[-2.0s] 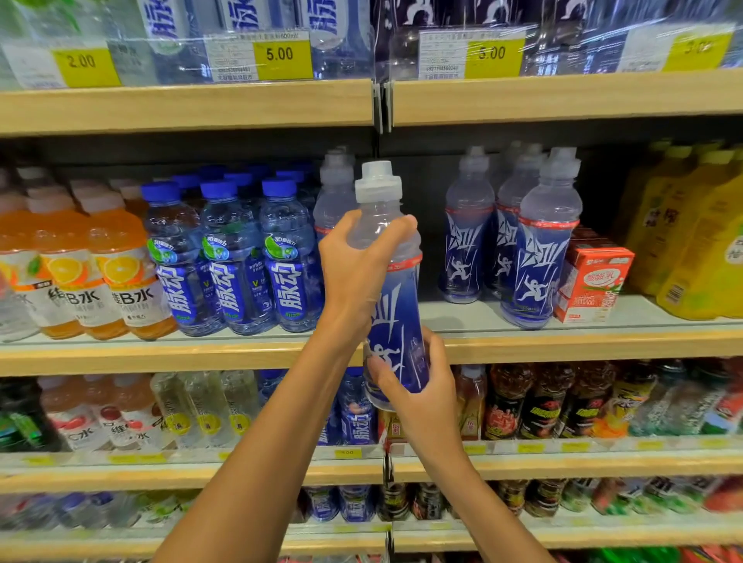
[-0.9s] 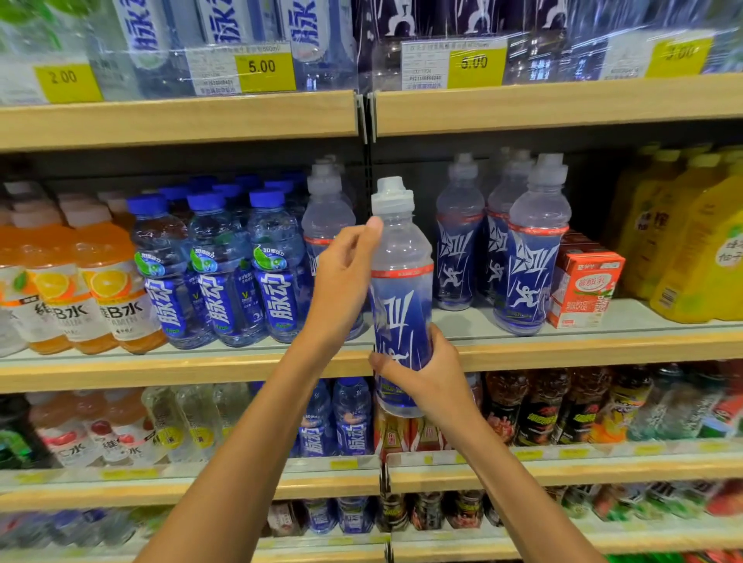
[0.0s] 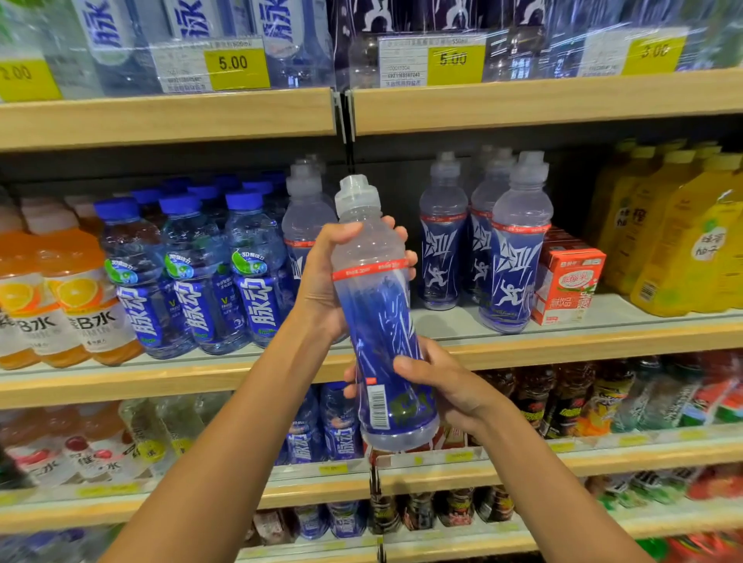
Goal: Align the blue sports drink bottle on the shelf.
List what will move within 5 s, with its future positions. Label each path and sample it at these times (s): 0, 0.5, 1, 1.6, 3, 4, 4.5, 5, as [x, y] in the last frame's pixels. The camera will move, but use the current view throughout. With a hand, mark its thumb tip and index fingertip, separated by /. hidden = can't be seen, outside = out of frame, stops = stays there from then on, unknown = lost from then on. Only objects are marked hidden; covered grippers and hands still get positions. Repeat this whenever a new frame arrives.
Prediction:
blue sports drink bottle with white cap: [380, 316] [418, 289] [449, 261] [451, 255] [444, 238] stops
blue sports drink bottle with white cap: [304, 244] [304, 244] [304, 244] [304, 244] [304, 244] [317, 261] [284, 338] [280, 342]
left hand: [377, 233]/[402, 224] [381, 238]/[404, 253] [406, 358]/[399, 342] [399, 362]/[394, 339] [321, 364]/[322, 350] [310, 362]/[307, 351] [353, 245]/[348, 247] [327, 213]/[357, 230]
right hand: [382, 370]/[355, 351] [389, 341]/[407, 306] [418, 304]/[449, 277] [433, 326]/[468, 299] [386, 303]/[393, 289] [334, 300]/[358, 283] [321, 366]/[344, 335] [378, 345]/[308, 375]

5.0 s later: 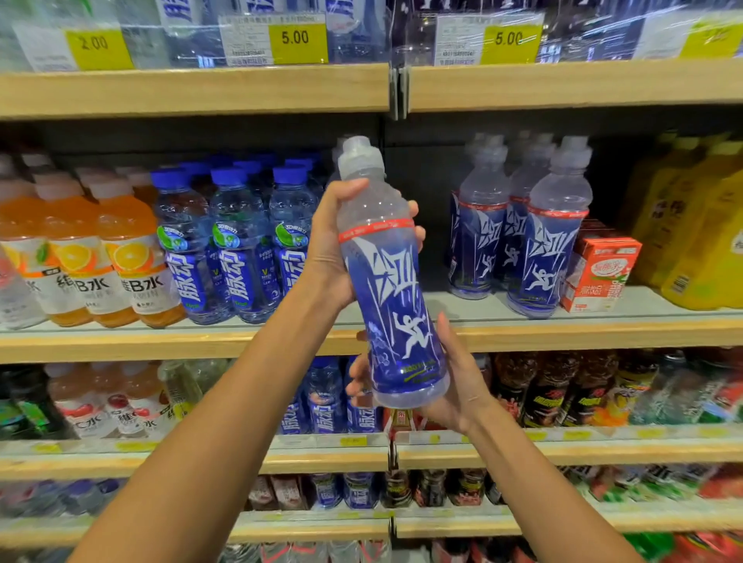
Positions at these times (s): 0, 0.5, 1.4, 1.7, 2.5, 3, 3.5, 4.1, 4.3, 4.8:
blue sports drink bottle with white cap: [387, 276] [390, 303] [393, 278] [400, 282] [409, 274] [413, 279] [450, 274] [489, 244] [497, 240] [498, 236]
left hand: [380, 186]/[405, 204] [384, 217]/[413, 230] [398, 207]/[399, 211] [402, 200]/[424, 197] [434, 206]/[412, 205] [426, 212]/[435, 201] [426, 207]/[442, 221] [421, 339]/[417, 320] stops
right hand: [422, 314]/[349, 341] [394, 349]/[360, 353] [448, 324]/[402, 320] [394, 359]/[370, 331] [380, 338]/[417, 305] [428, 345]/[400, 316] [417, 332]/[437, 299] [455, 285]/[488, 260] [458, 281]/[496, 256] [471, 298]/[511, 278]

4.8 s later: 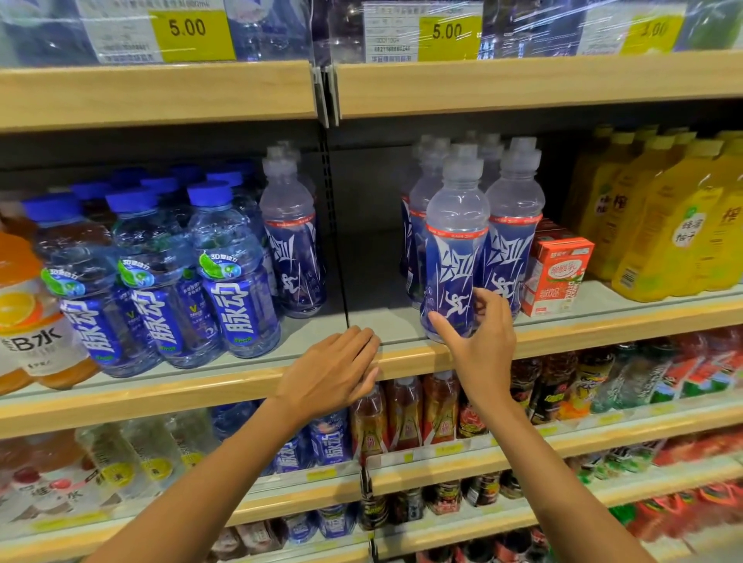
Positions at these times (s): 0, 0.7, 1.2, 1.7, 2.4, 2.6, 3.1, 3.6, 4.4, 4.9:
blue sports drink bottle with white cap: [293, 237] [293, 237] [293, 237] [292, 233] [346, 253] [340, 284] [324, 317] [334, 332] [332, 327] [329, 353]
left hand: [378, 365]/[372, 343] [378, 364]/[374, 344] [315, 371]/[313, 344] [317, 373]/[311, 348] [307, 330]/[306, 329] [299, 250]/[325, 264] [330, 240]/[337, 245] [313, 230]/[370, 236] [342, 257]/[313, 247] [312, 264]/[358, 256]
right hand: [432, 314]/[471, 289] [439, 307]/[471, 281] [325, 307]/[339, 284] [275, 290]/[301, 266] [335, 319]/[357, 289] [325, 359]/[345, 320] [333, 382]/[335, 336] [354, 400]/[297, 400] [328, 401]/[347, 363] [354, 415]/[306, 395]

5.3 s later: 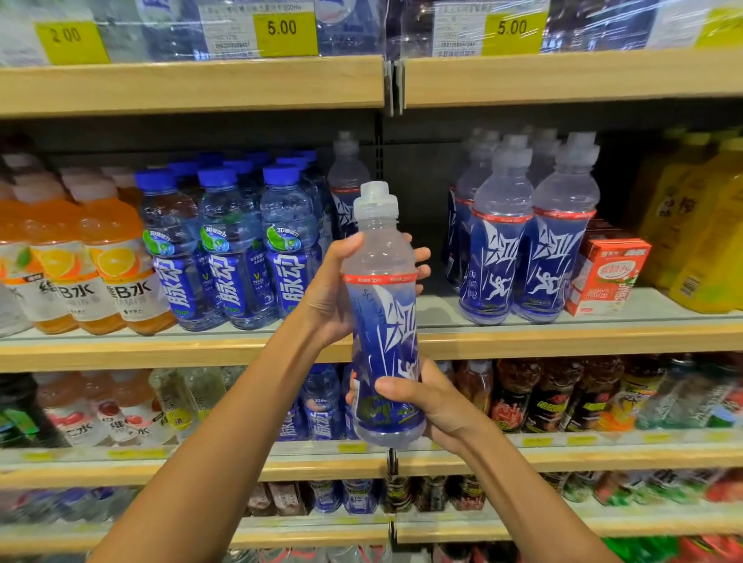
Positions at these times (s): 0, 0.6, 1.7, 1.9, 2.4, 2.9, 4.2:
blue sports drink bottle with white cap: [383, 316] [391, 284] [404, 293] [424, 258] [433, 241] [431, 236] [431, 222]
blue sports drink bottle with white cap: [345, 195] [345, 195] [345, 195] [345, 195] [345, 195] [345, 195] [329, 192]
left hand: [377, 237]/[419, 243] [422, 228]/[383, 218] [392, 238]/[414, 243] [373, 287]/[375, 288] [369, 339]/[361, 330] [367, 340]/[361, 330] [350, 350]/[351, 323]
right hand: [374, 393]/[363, 360] [357, 349]/[392, 313] [371, 342]/[387, 313] [391, 305]/[409, 278] [399, 276]/[426, 252] [409, 299]/[449, 272] [338, 263]/[366, 250]

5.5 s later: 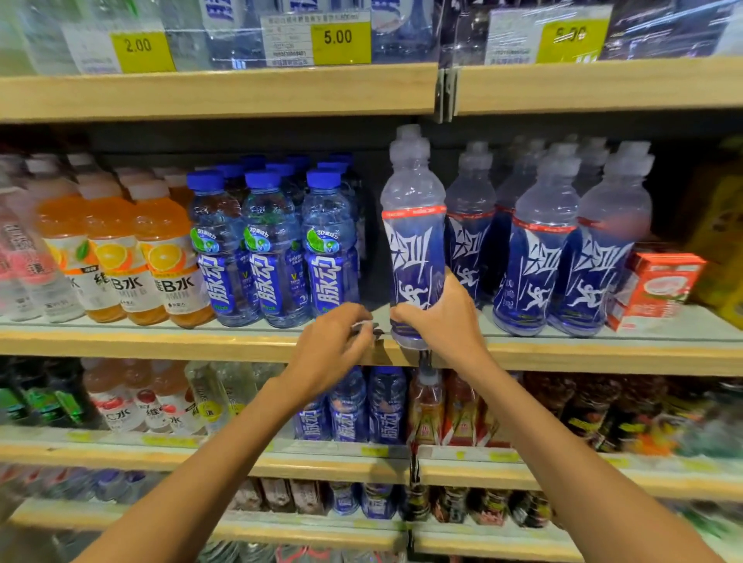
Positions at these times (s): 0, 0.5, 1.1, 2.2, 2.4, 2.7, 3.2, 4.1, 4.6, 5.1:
blue sports drink bottle with white cap: [414, 238] [409, 298] [426, 317] [420, 317] [424, 326] [419, 335] [428, 317] [428, 329] [479, 258] [479, 252]
left hand: [369, 318]/[370, 316] [428, 234]/[422, 232] [411, 216]/[467, 237] [433, 242]/[447, 241] [420, 236]/[456, 233] [410, 237]/[460, 245] [449, 232]/[435, 233] [435, 240]/[470, 247] [419, 340]/[409, 330] [409, 349]/[407, 328]
right hand: [392, 309]/[416, 283] [382, 386]/[402, 341] [426, 368]/[360, 381] [452, 360]/[404, 353] [428, 360]/[362, 375] [420, 378]/[376, 373] [408, 371]/[431, 346] [404, 388]/[397, 362] [445, 305]/[469, 280] [443, 297]/[483, 270]

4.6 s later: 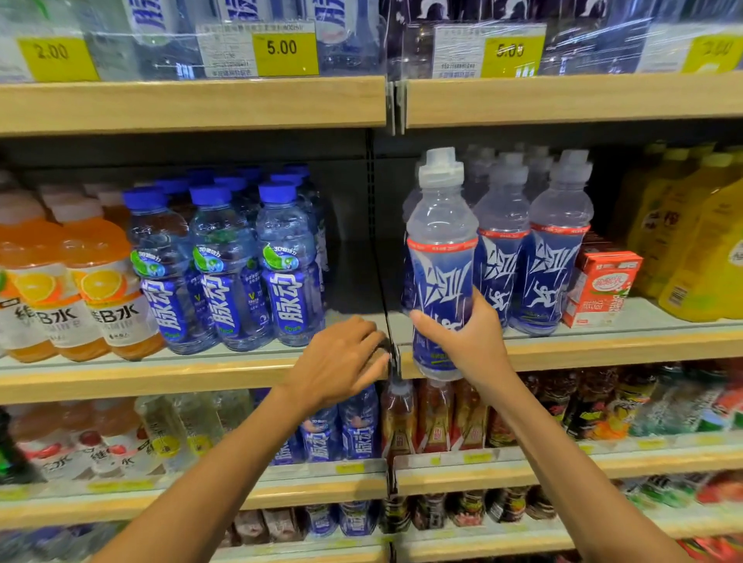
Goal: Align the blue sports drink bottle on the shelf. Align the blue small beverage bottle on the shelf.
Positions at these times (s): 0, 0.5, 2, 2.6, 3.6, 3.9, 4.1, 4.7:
blue sports drink bottle with white cap: [441, 267] [441, 260] [436, 250] stops
small blue beverage bottle with blue cap: [289, 266] [289, 266] [289, 266] [296, 267] [284, 320] [272, 318] [278, 333] [308, 296]
left hand: [388, 353]/[377, 342] [378, 363]/[374, 340] [276, 361]/[274, 345] [270, 374]/[280, 351] [330, 252]/[319, 248] [273, 226]/[326, 221] [283, 236]/[338, 236] [338, 244]/[321, 241]
right hand: [411, 316]/[433, 289] [408, 308]/[446, 277] [306, 323]/[330, 292] [281, 304]/[317, 286] [278, 373]/[313, 321] [325, 340]/[248, 364] [302, 371]/[253, 376] [294, 357]/[334, 324]

